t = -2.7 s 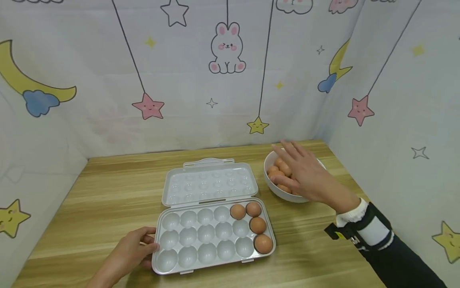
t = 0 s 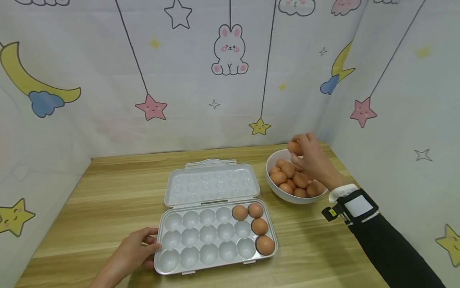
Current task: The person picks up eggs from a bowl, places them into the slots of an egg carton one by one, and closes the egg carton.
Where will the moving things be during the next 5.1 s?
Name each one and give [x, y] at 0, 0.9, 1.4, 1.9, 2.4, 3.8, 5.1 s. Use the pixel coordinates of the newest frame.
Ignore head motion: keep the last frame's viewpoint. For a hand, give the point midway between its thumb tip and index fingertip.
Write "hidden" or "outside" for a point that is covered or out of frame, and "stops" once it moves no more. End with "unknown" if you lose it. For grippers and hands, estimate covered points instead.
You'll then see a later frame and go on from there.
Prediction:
brown egg: [295, 148] [276, 169] [253, 204] [245, 222] [242, 229] stops
right hand: [288, 149] [267, 168] [247, 203] [240, 222] [238, 228] [259, 192] [276, 155]

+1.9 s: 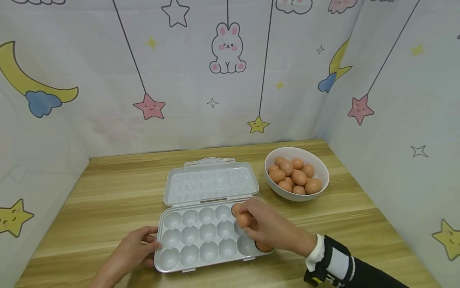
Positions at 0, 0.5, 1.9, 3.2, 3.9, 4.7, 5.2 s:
brown egg: [287, 167] [287, 167] [287, 167] hidden [285, 166] [284, 163] [287, 155]
right hand: [239, 220] [237, 226] [258, 189] [275, 153] [273, 165] [273, 160] [278, 149]

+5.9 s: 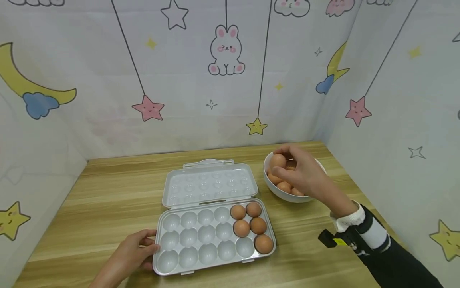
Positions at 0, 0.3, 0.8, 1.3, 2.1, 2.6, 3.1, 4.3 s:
brown egg: [277, 164] [274, 175] [264, 203] [252, 230] [245, 248] stops
right hand: [270, 161] [267, 175] [257, 203] [247, 231] [240, 247] [240, 249] [246, 231] [295, 164]

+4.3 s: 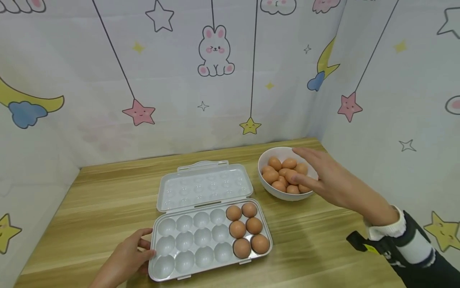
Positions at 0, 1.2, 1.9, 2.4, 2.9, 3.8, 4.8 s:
brown egg: [293, 177] hidden [291, 176] [293, 173] [289, 161] [235, 185] [216, 216]

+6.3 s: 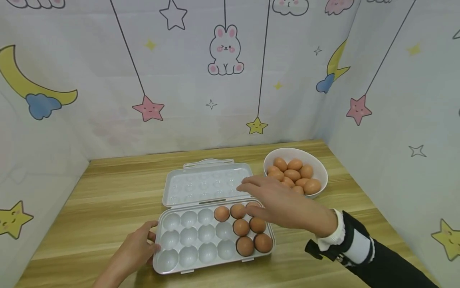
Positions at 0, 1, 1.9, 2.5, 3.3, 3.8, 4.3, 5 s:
brown egg: [312, 186] [312, 186] [312, 186] [309, 187] [309, 185] [311, 170] [295, 165] [271, 179]
right hand: [238, 199] [286, 163] [298, 175] [300, 187] [302, 184] [299, 170] [288, 164] [265, 182]

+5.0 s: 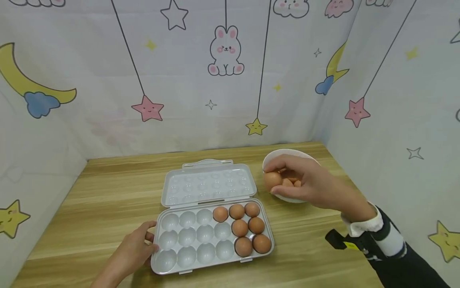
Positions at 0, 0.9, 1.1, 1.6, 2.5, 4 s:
brown egg: [272, 180] [232, 217] [229, 221] [225, 226] [222, 230] [223, 231]
right hand: [265, 183] [227, 218] [223, 221] [217, 226] [218, 231] [244, 179]

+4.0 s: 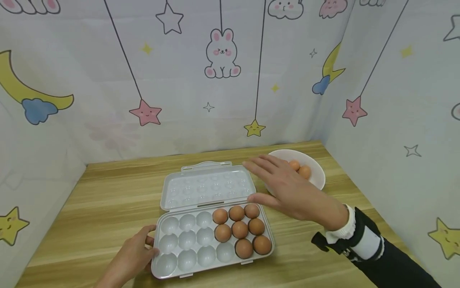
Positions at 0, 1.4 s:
right hand: [242, 181] [268, 172]

